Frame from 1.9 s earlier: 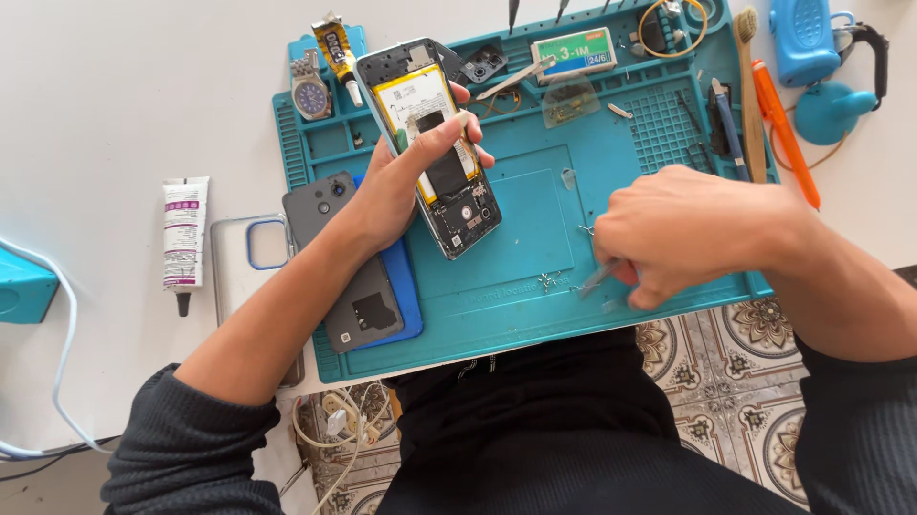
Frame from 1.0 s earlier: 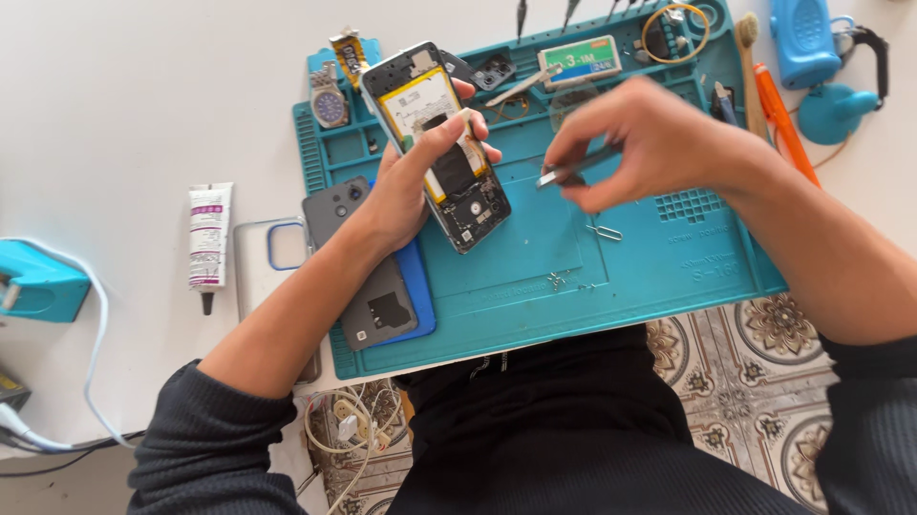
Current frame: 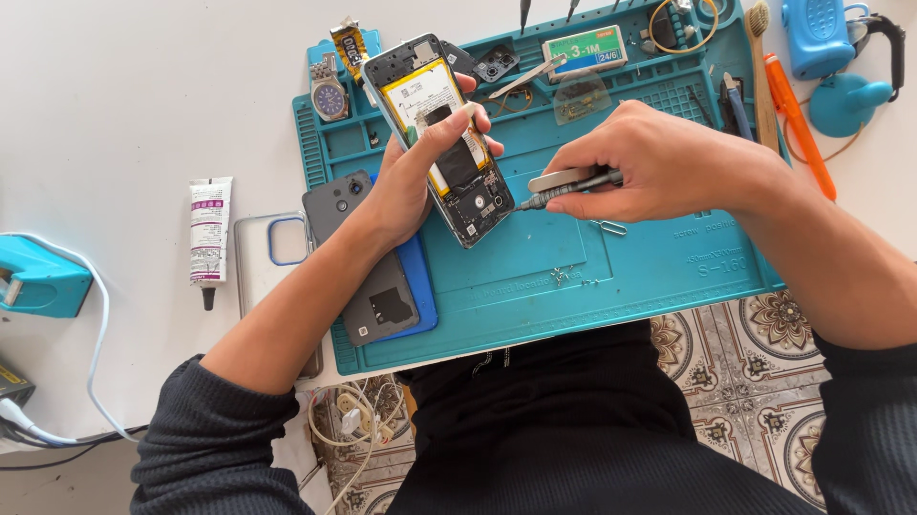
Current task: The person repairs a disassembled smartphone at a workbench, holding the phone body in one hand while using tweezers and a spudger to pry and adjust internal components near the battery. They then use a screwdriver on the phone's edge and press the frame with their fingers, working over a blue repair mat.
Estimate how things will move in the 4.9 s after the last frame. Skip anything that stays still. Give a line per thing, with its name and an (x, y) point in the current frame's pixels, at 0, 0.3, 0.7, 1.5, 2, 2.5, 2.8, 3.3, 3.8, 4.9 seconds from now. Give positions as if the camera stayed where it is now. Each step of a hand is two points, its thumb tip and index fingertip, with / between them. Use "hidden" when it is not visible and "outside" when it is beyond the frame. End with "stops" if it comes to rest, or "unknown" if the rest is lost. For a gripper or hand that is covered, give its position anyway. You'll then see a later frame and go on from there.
opened smartphone with exposed battery: (438, 142) (440, 138) (443, 134) (447, 128) (446, 126) (448, 125) (447, 124) (449, 121) (449, 124) (446, 130)
grey precision screwdriver: (570, 190) (575, 192) (616, 179) (633, 169) (642, 163) (656, 165) (666, 153) (678, 144) (687, 141) (661, 100)
curved metal tweezers: (565, 177) (555, 189) (558, 195) (548, 222) (561, 185) (553, 207) (570, 180) (576, 175) (578, 169) hidden
left hand: (457, 115)/(471, 83) (459, 112)/(471, 81) (462, 108)/(476, 77) (470, 101)/(479, 74) stops
right hand: (558, 211)/(551, 188) (548, 217)/(568, 192) (555, 226)/(551, 183) (562, 225)/(543, 201) (559, 214)/(599, 183) (568, 216)/(574, 192) (568, 213)/(559, 158) (578, 213)/(546, 134) (585, 206)/(550, 130) (616, 51)/(626, 45)

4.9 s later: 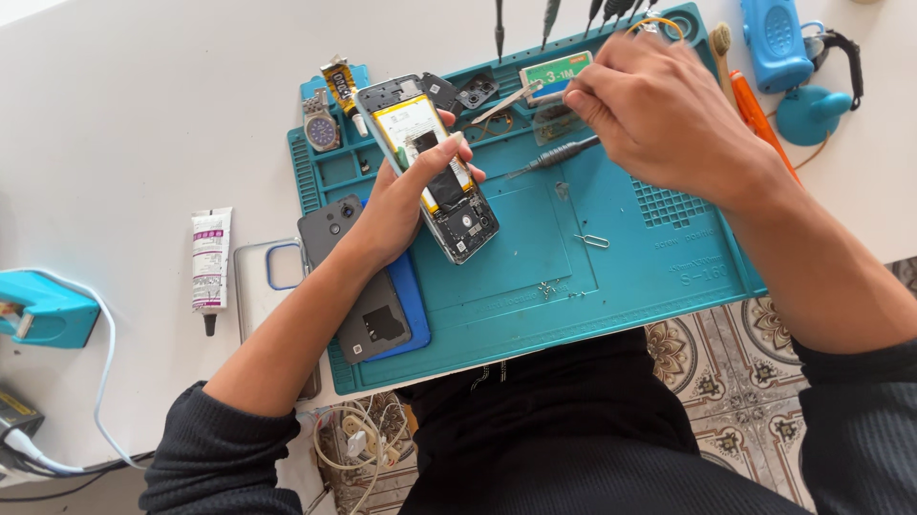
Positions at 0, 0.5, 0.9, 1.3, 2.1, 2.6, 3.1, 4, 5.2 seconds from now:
curved metal tweezers: hidden (535, 186) (538, 188) (539, 193) (542, 189) (537, 187) (537, 182) (541, 204) (527, 182)
right hand: (567, 100)/(577, 93) (519, 215)/(505, 203) (520, 221)/(504, 205) (522, 227)/(503, 213) (523, 221)/(508, 212) (521, 219)/(505, 212) (519, 213)/(506, 207) (522, 233)/(509, 221) (520, 209)/(502, 206)

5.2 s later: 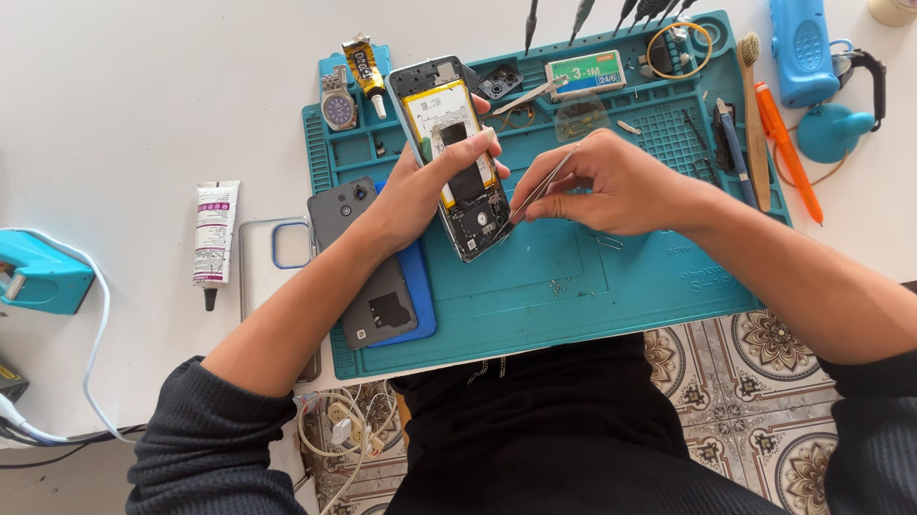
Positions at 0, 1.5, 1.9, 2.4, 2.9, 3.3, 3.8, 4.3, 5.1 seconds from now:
opened smartphone with exposed battery: (450, 157) (448, 168) (382, 134) (355, 121) (346, 120) (360, 126) (374, 132) (374, 124) (366, 120)
curved metal tweezers: (542, 186) (535, 180) (513, 161) (530, 88) (514, 127) (508, 151) (500, 166) (514, 143) (509, 145)
left hand: (479, 138)/(485, 107) (480, 160)/(488, 115) (410, 121)/(406, 72) (405, 129)/(348, 54) (400, 138)/(359, 58) (419, 155)/(373, 70) (414, 167)/(389, 91) (414, 159)/(392, 82) (401, 155)/(386, 77)
right hand: (533, 212)/(516, 208) (524, 214)/(508, 206) (503, 188)/(483, 169) (517, 109)/(502, 75) (511, 154)/(489, 128) (517, 168)/(513, 155) (500, 193)/(480, 171) (502, 164)/(501, 152) (498, 162)/(495, 152)

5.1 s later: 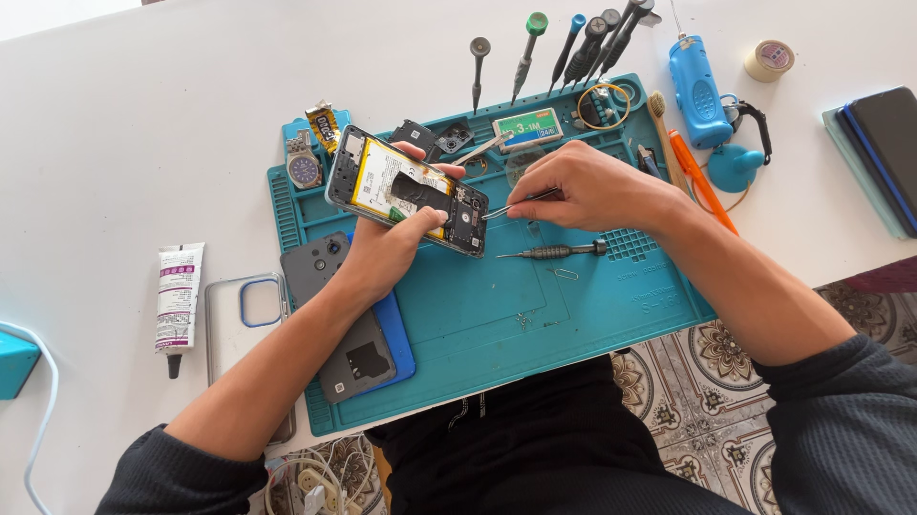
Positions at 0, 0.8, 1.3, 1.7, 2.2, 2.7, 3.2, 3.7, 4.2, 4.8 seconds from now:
opened smartphone with exposed battery: (407, 192) (397, 198) (394, 195) (393, 192) (393, 191) (388, 191) (385, 185) stops
curved metal tweezers: (523, 203) (516, 200) (513, 200) (511, 204) (506, 205) (510, 200) (520, 187) (550, 262) (544, 257) (523, 226)
left hand: (437, 217)/(423, 157) (438, 214)/(413, 162) (435, 210)/(409, 160) (434, 209)/(408, 159) (433, 205)/(409, 157) (427, 199)/(401, 155) (422, 192)/(396, 149) (429, 185)/(405, 144) stops
right hand: (516, 217)/(510, 209) (508, 213)/(501, 208) (508, 215)/(501, 211) (503, 220)/(501, 212) (499, 220)/(502, 214) (498, 214)/(500, 209) (507, 199)/(503, 194) (546, 277)/(536, 274) (546, 271)/(527, 260) (525, 243)/(520, 237)

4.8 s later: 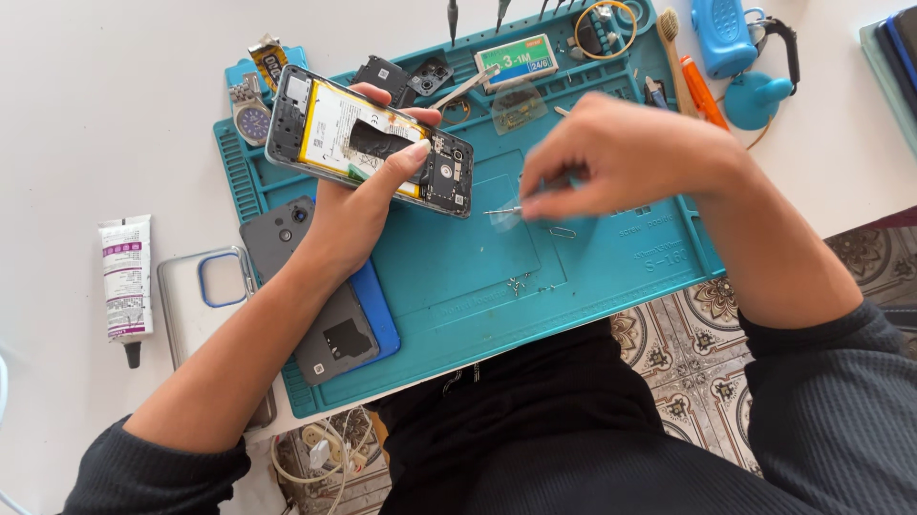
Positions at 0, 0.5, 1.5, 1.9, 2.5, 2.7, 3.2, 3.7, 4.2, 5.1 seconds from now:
opened smartphone with exposed battery: (370, 143) (367, 146) (363, 147) (365, 149) (366, 158) (366, 159) (364, 156) (363, 157) (363, 167) (365, 165)
grey precision screwdriver: (516, 210) (516, 210) (523, 173) (517, 175) (517, 186) (517, 187) (521, 173) (548, 166) (558, 210) (559, 184)
curved metal tweezers: (537, 195) (588, 112) (588, 112) (588, 112) (588, 112) (588, 112) (588, 112) (588, 112) (518, 129) (532, 160)
left hand: (416, 149)/(386, 98) (402, 150)/(384, 97) (396, 150)/(380, 97) (401, 152)/(381, 102) (402, 157)/(384, 116) (403, 158)/(383, 117) (403, 156)/(381, 116) (401, 159)/(377, 118) (400, 166)/(379, 126) (402, 166)/(381, 125)
right hand: (541, 215)/(533, 206) (546, 229)/(551, 187) (524, 194)/(510, 173) (509, 196)/(503, 174) (494, 202)/(493, 163) (503, 208)/(505, 154) (514, 196)/(515, 169) (563, 181)/(579, 153) (535, 138)/(539, 125) (550, 200)/(547, 168)

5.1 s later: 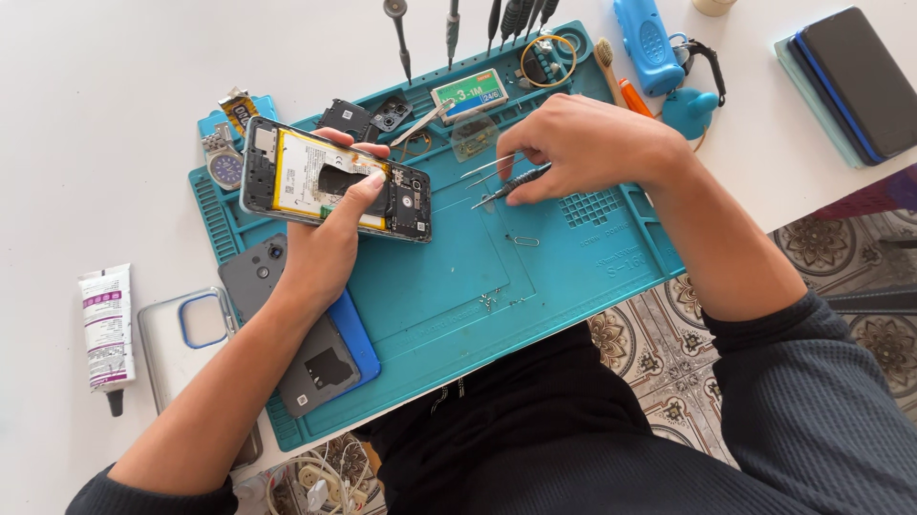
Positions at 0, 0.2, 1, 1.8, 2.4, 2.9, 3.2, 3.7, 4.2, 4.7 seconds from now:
opened smartphone with exposed battery: (337, 182) (337, 181) (344, 181) (335, 181) (332, 180) (331, 181) (328, 180) (325, 179) (316, 169) (315, 170)
grey precision screwdriver: (519, 182) (482, 196) stops
curved metal tweezers: (496, 164) (489, 153) (472, 151) (457, 171) (459, 171) (456, 168) (454, 159) (458, 147) (466, 124) (465, 132)
left hand: (373, 180)/(350, 144) (372, 179)/(350, 143) (379, 174)/(366, 139) (362, 171)/(351, 136) (358, 169)/(347, 134) (353, 168)/(339, 134) (348, 165)/(334, 130) (341, 162)/(329, 132) (329, 151)/(315, 125) (329, 153)/(314, 126)
right hand: (517, 202)/(512, 173) (499, 170)/(489, 149) (468, 174)/(456, 164) (458, 199)/(447, 193) (461, 200)/(447, 192) (455, 190)/(446, 189) (450, 182)/(444, 179) (454, 166)/(453, 164) (457, 144)/(451, 137) (459, 152)/(455, 143)

